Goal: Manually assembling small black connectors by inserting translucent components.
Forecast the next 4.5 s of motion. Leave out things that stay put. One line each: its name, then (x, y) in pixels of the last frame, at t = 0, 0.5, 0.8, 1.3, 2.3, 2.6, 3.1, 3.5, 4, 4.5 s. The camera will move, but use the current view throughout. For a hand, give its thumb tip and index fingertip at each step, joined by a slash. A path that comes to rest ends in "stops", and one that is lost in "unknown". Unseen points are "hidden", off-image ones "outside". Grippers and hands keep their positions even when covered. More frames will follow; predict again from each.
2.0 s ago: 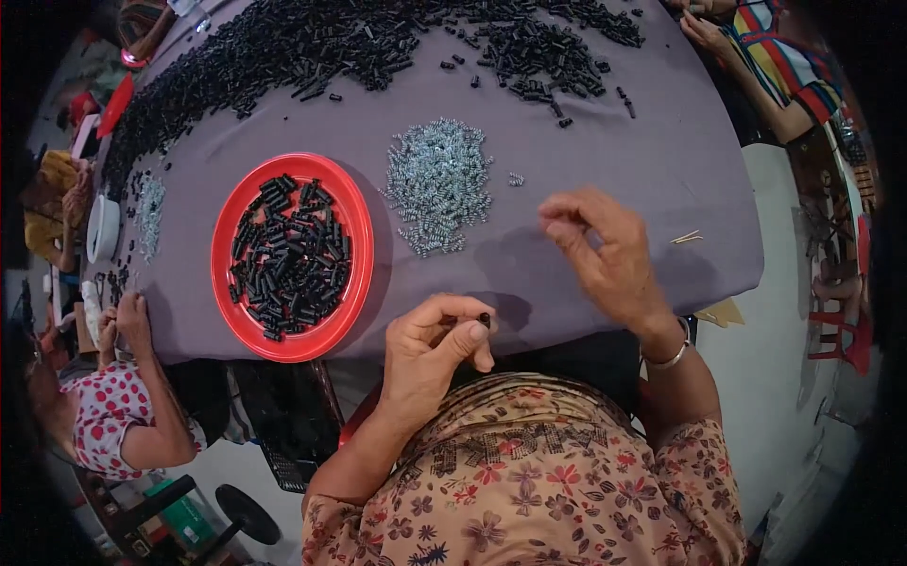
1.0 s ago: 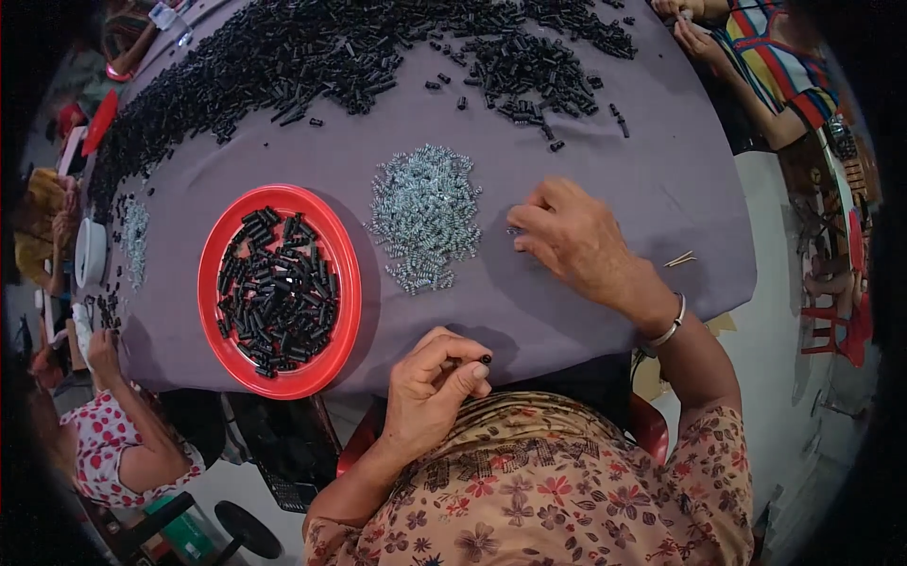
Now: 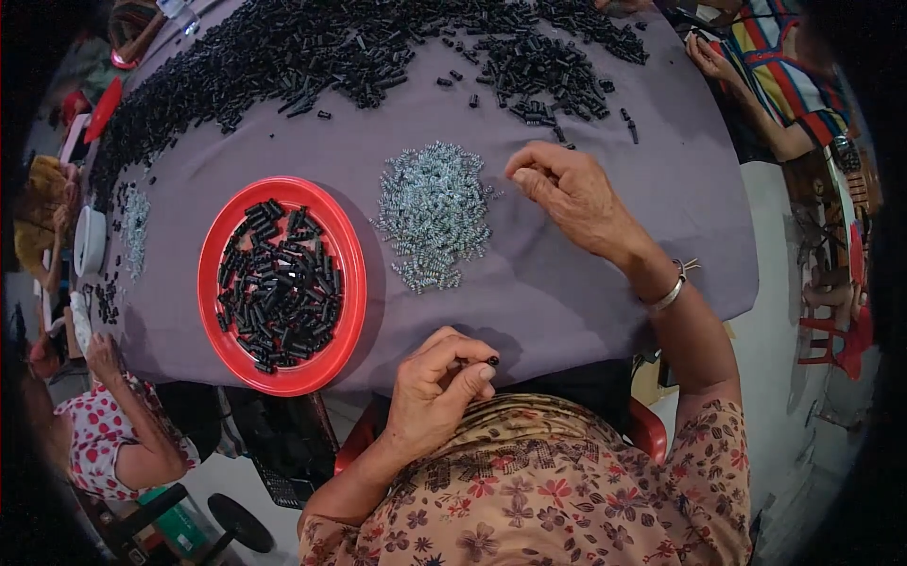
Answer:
black connector housing: (492, 361) (490, 361) (492, 360) (491, 357) (505, 358) (506, 371) (498, 357) (501, 357) (511, 361) (511, 367)
small silver spring: hidden hidden hidden hidden hidden (551, 326) (526, 360) (510, 351) (512, 365) hidden
left hand: (489, 367)/(492, 358) (487, 366)/(491, 359) (488, 365)/(492, 358) (488, 363)/(491, 355) (496, 365)/(505, 345) (499, 378)/(509, 352) (493, 371)/(494, 346) (490, 371)/(496, 349) (501, 375)/(502, 353) (508, 373)/(511, 356)
right hand: (521, 172)/(516, 175) (552, 131)/(547, 123) (536, 118)/(533, 102) (537, 107)/(525, 98) (581, 240)/(566, 238) (558, 313)/(542, 301) (532, 360)/(529, 342) (520, 347)/(516, 332) (528, 363)/(530, 352) (532, 372)/(529, 356)

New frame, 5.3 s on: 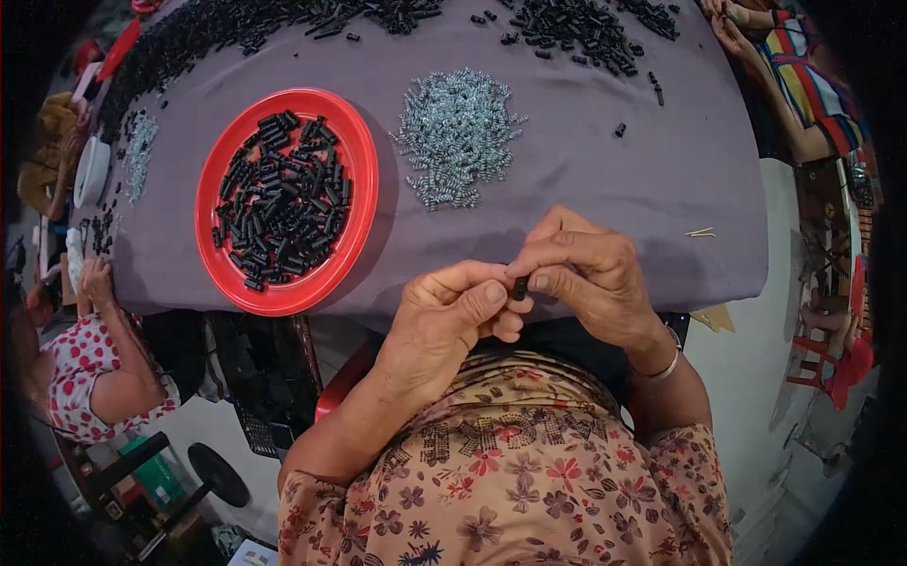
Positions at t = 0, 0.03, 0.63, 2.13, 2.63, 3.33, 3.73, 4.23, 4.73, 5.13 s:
black connector housing: (520, 287) (520, 288) (513, 291) (501, 288) (500, 296) (499, 285) stops
black connector cap: (619, 130) (619, 130) (619, 130) (612, 168) (564, 242) (544, 235) (549, 238) (540, 250) (533, 254) (526, 262)
right hand: (528, 280)/(518, 268) (528, 280)/(518, 268) (538, 268)/(525, 254) (621, 163)/(604, 158) (570, 230)/(545, 220) (561, 234)/(534, 216) (561, 237)/(539, 213) (547, 242)/(530, 228) (539, 248)/(517, 240) (534, 264)/(514, 249)

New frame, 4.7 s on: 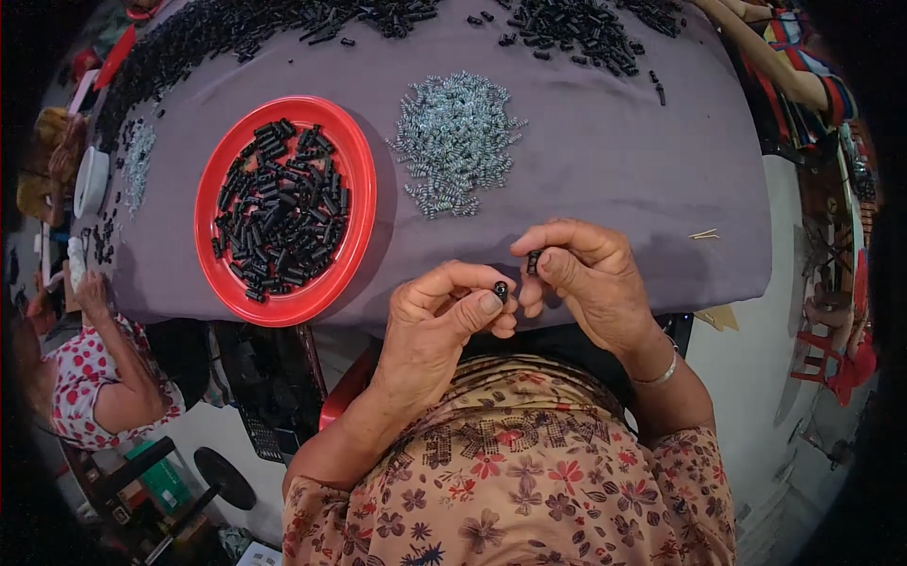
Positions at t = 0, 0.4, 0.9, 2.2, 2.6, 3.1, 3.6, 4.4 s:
black connector housing: (500, 291) (503, 293) (499, 290) (516, 306) (519, 310) (517, 311) (509, 296) (505, 301)
black connector cap: (533, 262) (527, 271) (522, 276) (527, 299) (528, 306) (529, 308) (523, 293) (513, 296)
left hand: (489, 296)/(500, 282) (492, 298)/(502, 281) (489, 296)/(502, 278) (510, 309)/(516, 296) (512, 316)/(519, 306) (510, 319)/(518, 304) (497, 309)/(502, 289) (499, 309)/(504, 296)
right hand: (539, 255)/(517, 247) (534, 271)/(514, 256) (528, 275)/(512, 256) (534, 304)/(533, 281) (538, 306)/(531, 284) (532, 313)/(524, 290) (524, 310)/(525, 279) (511, 310)/(513, 274)

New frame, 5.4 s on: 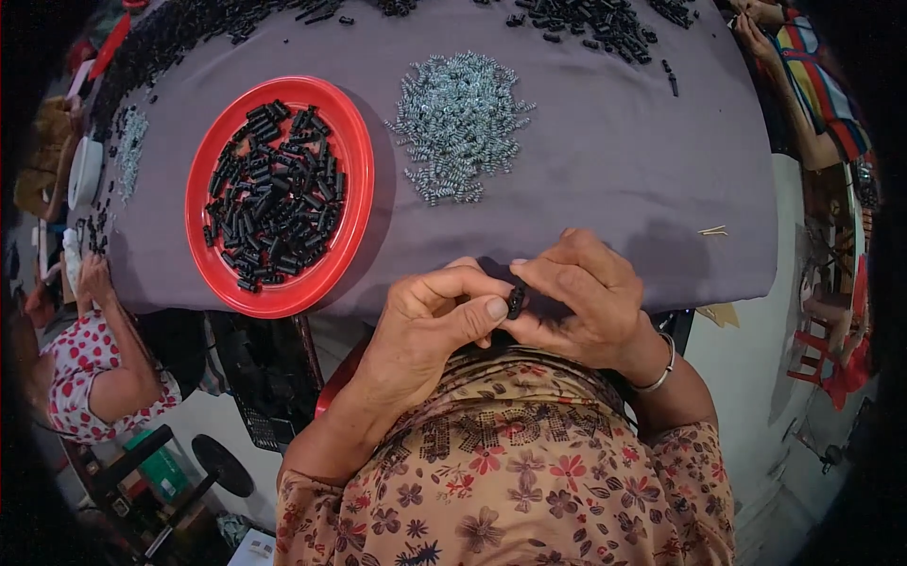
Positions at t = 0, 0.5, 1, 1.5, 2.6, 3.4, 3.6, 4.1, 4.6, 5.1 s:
black connector housing: (513, 307) (511, 311) (508, 314) (524, 308) (509, 284) (515, 219) hidden hidden hidden hidden
black connector cap: (517, 294) (515, 300) (512, 304) (529, 296) (515, 275) (526, 209) hidden hidden hidden hidden
black connector piece: (551, 37) (551, 37) (551, 37) (551, 37) (551, 37) (551, 37) (551, 37) (551, 37) (571, 71) (527, 284)
left hand: (502, 300)/(513, 297) (502, 306)/(509, 307) (489, 294)/(507, 300) (483, 281)/(508, 302) (499, 292)/(500, 284) (499, 283)/(510, 302) (493, 283)/(507, 306) (496, 285)/(510, 303) (494, 290)/(508, 299) (499, 310)/(498, 279)
right hand: (508, 310)/(522, 266) (513, 314)/(524, 278) (507, 315)/(518, 286) (516, 315)/(535, 278) (514, 305)/(519, 261) (527, 216)/(522, 202) (413, 198)/(405, 167) (571, 58)/(570, 45) (570, 79)/(572, 71) (558, 275)/(540, 237)

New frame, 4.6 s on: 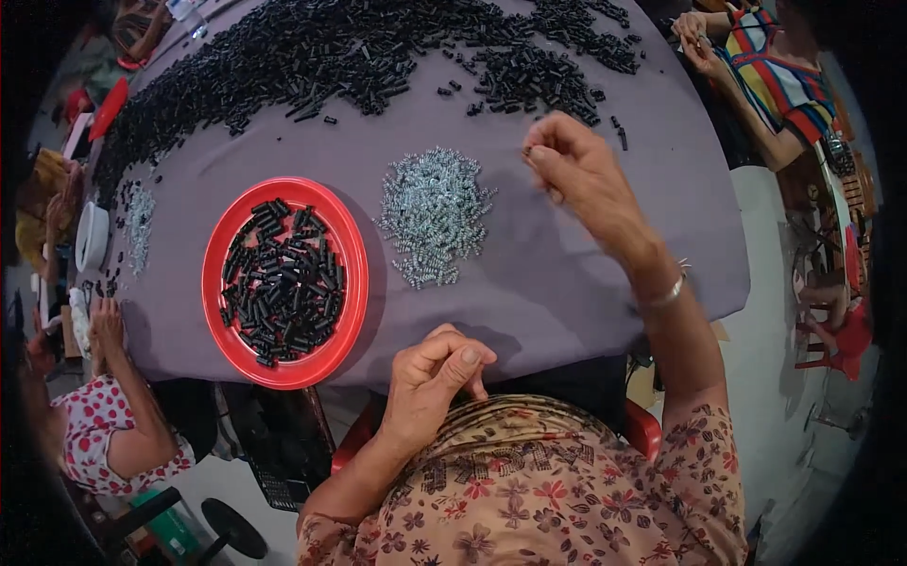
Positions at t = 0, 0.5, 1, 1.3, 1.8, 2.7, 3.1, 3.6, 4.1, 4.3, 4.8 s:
black connector piece: (527, 154) (501, 348) (491, 342) (557, 229) (554, 222) stops
left hand: (478, 353)/(492, 359) (481, 370)/(479, 345) (475, 356)/(475, 333) (470, 351)/(476, 337) (474, 350)/(478, 339) (480, 349)/(486, 341) unknown
right hand: (528, 161)/(530, 151) (524, 338)/(510, 307) (502, 326)/(504, 307) (558, 236)/(562, 223) (579, 113)/(581, 93) (542, 94)/(537, 79) (547, 109)/(533, 94) (540, 104)/(519, 86) (578, 189)/(576, 165) (571, 153)/(572, 141) (540, 121)/(538, 113)

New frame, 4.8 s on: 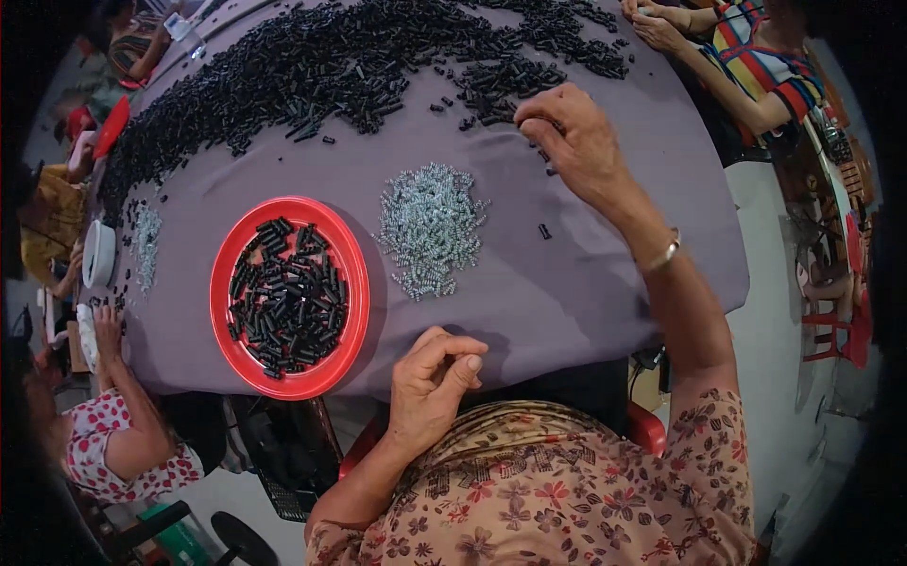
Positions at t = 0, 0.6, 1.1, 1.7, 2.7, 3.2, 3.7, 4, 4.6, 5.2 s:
black connector housing: hidden (505, 359) (489, 373) (482, 368) (507, 368) (507, 368) (506, 366) (506, 365) (501, 363) (485, 362)
small silver spring: hidden hidden hidden hidden (491, 271) (493, 272) (507, 269) (499, 257) (515, 251) (525, 312)
left hand: (477, 356)/(484, 350) (486, 379)/(485, 354) (488, 382)/(485, 361) (477, 377)/(485, 359) (505, 377)/(507, 365) (505, 375)/(506, 365) (504, 373)/(505, 364) (504, 374)/(505, 365) (499, 370)/(501, 361) (480, 368)/(488, 353)
right hand: (527, 132)/(525, 125) (511, 357)/(503, 295) (497, 378)/(495, 310) (492, 367)/(479, 329) (528, 286)/(502, 273) (502, 280)/(507, 268) (513, 271)/(516, 262) (505, 258)/(506, 249) (516, 245)/(504, 240) (532, 297)/(508, 295)

